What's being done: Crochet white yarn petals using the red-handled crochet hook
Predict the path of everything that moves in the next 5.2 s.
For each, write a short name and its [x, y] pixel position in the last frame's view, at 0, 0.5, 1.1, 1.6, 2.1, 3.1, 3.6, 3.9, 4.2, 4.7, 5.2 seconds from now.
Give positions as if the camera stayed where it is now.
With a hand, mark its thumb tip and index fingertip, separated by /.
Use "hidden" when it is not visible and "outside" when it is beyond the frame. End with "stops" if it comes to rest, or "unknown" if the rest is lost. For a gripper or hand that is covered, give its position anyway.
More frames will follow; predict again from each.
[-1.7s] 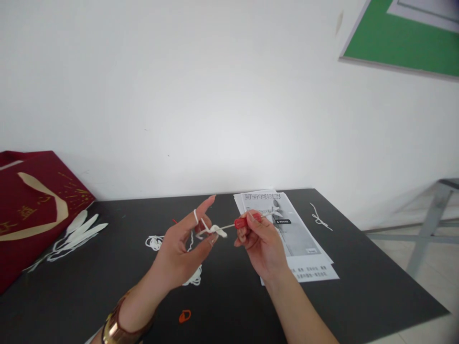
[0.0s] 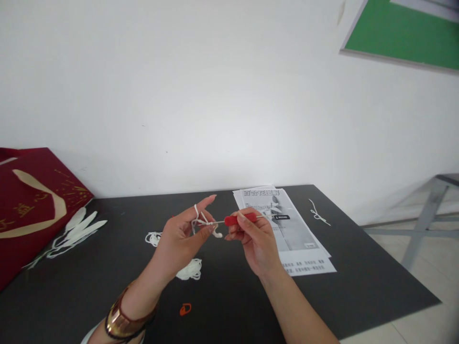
red-handled crochet hook: [240, 219] [237, 218] [234, 231] [244, 221] [247, 221] [252, 222] [254, 220] [253, 217] [255, 219] [258, 221] [251, 219]
white yarn crochet petal in progress: [217, 232] [216, 229] [206, 229] [203, 230] [202, 232] [202, 240] [204, 242] [207, 236] [207, 240] [206, 244] [208, 241]
left hand: [216, 224]/[213, 197] [215, 219]/[202, 194] [209, 219]/[204, 191] [206, 217]/[197, 188] [206, 220]/[196, 188] [210, 228]/[205, 193] [213, 229]/[209, 197] [212, 225]/[206, 194] [212, 228]/[207, 195] [211, 232]/[210, 197] [211, 228]/[205, 197]
right hand: [239, 213]/[236, 217] [236, 213]/[233, 215] [230, 232]/[226, 228] [242, 221]/[240, 218] [246, 220]/[244, 217] [252, 225]/[253, 222] [254, 216]/[255, 218] [253, 213]/[255, 216] [256, 216]/[257, 216] [257, 219]/[259, 219] [253, 215]/[254, 218]

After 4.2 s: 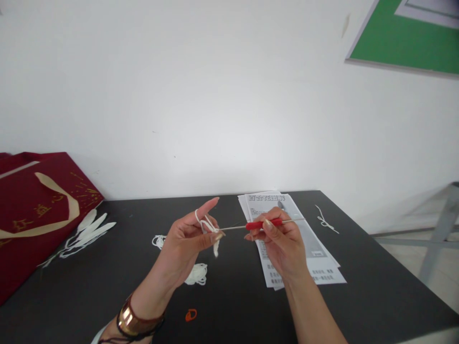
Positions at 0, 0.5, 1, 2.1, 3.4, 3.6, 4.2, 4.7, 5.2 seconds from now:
red-handled crochet hook: [263, 225] [266, 227] [259, 224] [246, 225] [254, 225] [256, 223] [258, 229] [260, 231] [256, 223]
white yarn crochet petal in progress: [216, 245] [215, 249] [217, 245] [223, 240] [212, 234] [212, 236] [209, 239] [208, 243] [213, 242]
left hand: [221, 232]/[216, 200] [221, 236]/[219, 201] [220, 232]/[214, 202] [225, 230]/[220, 202] [215, 223]/[212, 196] [216, 225]/[212, 197] [214, 229]/[213, 200] [214, 233]/[215, 204] [218, 232]/[216, 207]
right hand: [265, 221]/[265, 221] [266, 225]/[267, 225] [261, 220]/[262, 223] [247, 218]/[250, 225] [253, 225]/[251, 222] [256, 222]/[253, 221] [257, 231]/[256, 229] [258, 233]/[259, 231] [257, 218]/[255, 222]

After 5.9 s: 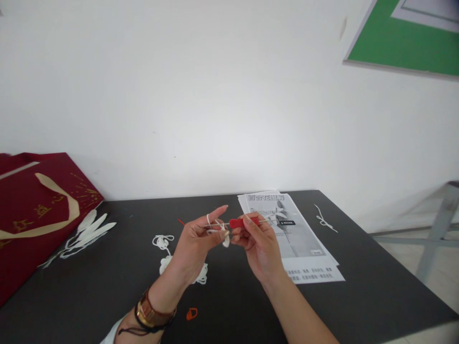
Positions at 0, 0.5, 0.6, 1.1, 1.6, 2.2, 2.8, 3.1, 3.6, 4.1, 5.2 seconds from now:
red-handled crochet hook: [244, 222] [244, 220] [244, 220] [240, 221] [240, 222] [247, 234] [247, 233] [247, 232] [259, 230] [257, 225] [239, 231]
white yarn crochet petal in progress: [226, 238] [227, 238] [226, 237] [222, 237] [224, 244] [241, 255] [240, 254] [238, 252] [254, 252] [253, 245] [227, 243]
left hand: [229, 230]/[226, 207] [231, 230]/[229, 210] [230, 229]/[228, 209] [228, 227]/[225, 208] [233, 231]/[225, 203] [223, 243]/[226, 247] [225, 241]/[218, 261] [223, 240]/[233, 234] [157, 206]/[166, 187] [133, 206]/[155, 193] [231, 237]/[234, 207]
right hand: [245, 217]/[243, 220] [246, 215]/[244, 219] [245, 215]/[243, 219] [242, 216]/[239, 219] [244, 216]/[241, 218] [247, 220]/[246, 229] [246, 220]/[246, 230] [246, 219]/[247, 229] [255, 218]/[258, 226] [257, 215]/[259, 221] [240, 219]/[241, 229]

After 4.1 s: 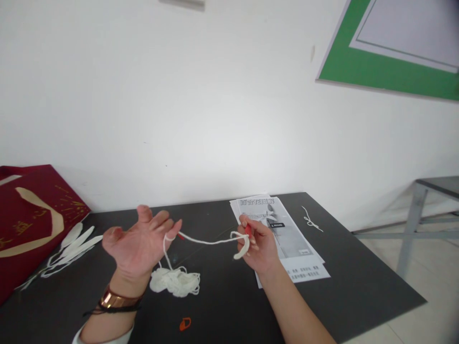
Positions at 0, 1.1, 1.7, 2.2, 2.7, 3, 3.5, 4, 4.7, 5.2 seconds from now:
red-handled crochet hook: [247, 229] [231, 236] [226, 234] [235, 226] [238, 228] [227, 248] [234, 227] [247, 226] [234, 229] [231, 230]
white yarn crochet petal in progress: [244, 248] [219, 248] [212, 254] [212, 251] [212, 249] [212, 247] [210, 252] [213, 246] [209, 260] [209, 260]
left hand: [126, 217]/[148, 203] [223, 242]/[226, 214] [222, 242]/[222, 213] [218, 239]/[208, 203] [218, 234]/[201, 200] [217, 232]/[202, 202] [216, 236]/[202, 200] [220, 242]/[213, 206] [202, 255]/[220, 234] [218, 247]/[224, 225]
right hand: [247, 219]/[249, 226] [231, 224]/[232, 234] [231, 223]/[228, 230] [238, 220]/[234, 224] [239, 226]/[235, 226] [225, 253]/[218, 243] [238, 224]/[232, 224] [252, 219]/[246, 225] [238, 221]/[232, 225] [236, 221]/[230, 227]

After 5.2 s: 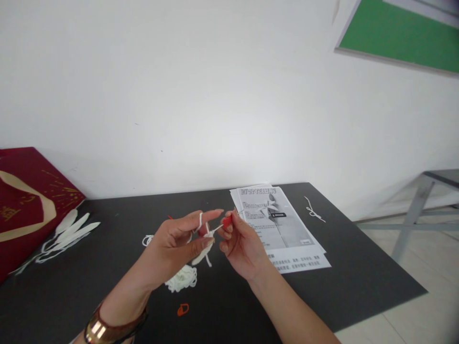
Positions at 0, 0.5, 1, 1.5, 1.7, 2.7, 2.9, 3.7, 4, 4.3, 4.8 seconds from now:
red-handled crochet hook: [229, 220] [228, 219] [232, 218] [240, 219] [228, 223] [235, 224] [235, 225] [214, 205] [212, 202] [212, 203] [207, 201]
white yarn crochet petal in progress: [204, 251] [214, 242] [212, 245] [214, 250] [216, 244] [220, 237] [221, 239] [212, 229] [210, 226] stops
left hand: [213, 237]/[221, 214] [213, 230]/[214, 199] [215, 230]/[215, 200] [215, 236]/[214, 203] [217, 229]/[211, 198] [212, 234]/[214, 198] [214, 238]/[218, 202] [199, 218]/[187, 187] [198, 215]/[184, 186] [198, 215]/[183, 187] [197, 217]/[177, 188]
right hand: [234, 210]/[228, 216] [235, 210]/[228, 215] [237, 209]/[230, 214] [243, 211]/[238, 218] [225, 224]/[226, 222] [224, 227]/[217, 230] [221, 230]/[215, 230] [218, 235]/[216, 233] [218, 238]/[214, 229] [218, 239]/[214, 229] [216, 245]/[212, 234]

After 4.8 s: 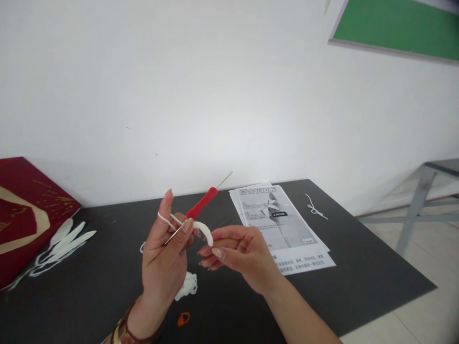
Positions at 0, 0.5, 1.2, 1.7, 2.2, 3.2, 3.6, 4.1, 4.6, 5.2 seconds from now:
red-handled crochet hook: [202, 204] [200, 206] [199, 206] [199, 205] [199, 206] [206, 208] [206, 209] [208, 209] stops
left hand: [193, 222]/[171, 192] [191, 230]/[165, 205] [190, 233]/[164, 205] [190, 232]/[162, 207] [189, 232]/[163, 207] [193, 228]/[170, 198] [193, 229]/[171, 198] [194, 229]/[174, 198] [195, 228]/[178, 199] [197, 228]/[181, 199]
right hand: [213, 250]/[209, 238] [214, 247]/[208, 242] [218, 242]/[213, 240] [218, 241]/[213, 238] [216, 240]/[211, 239] [219, 239]/[216, 241] stops

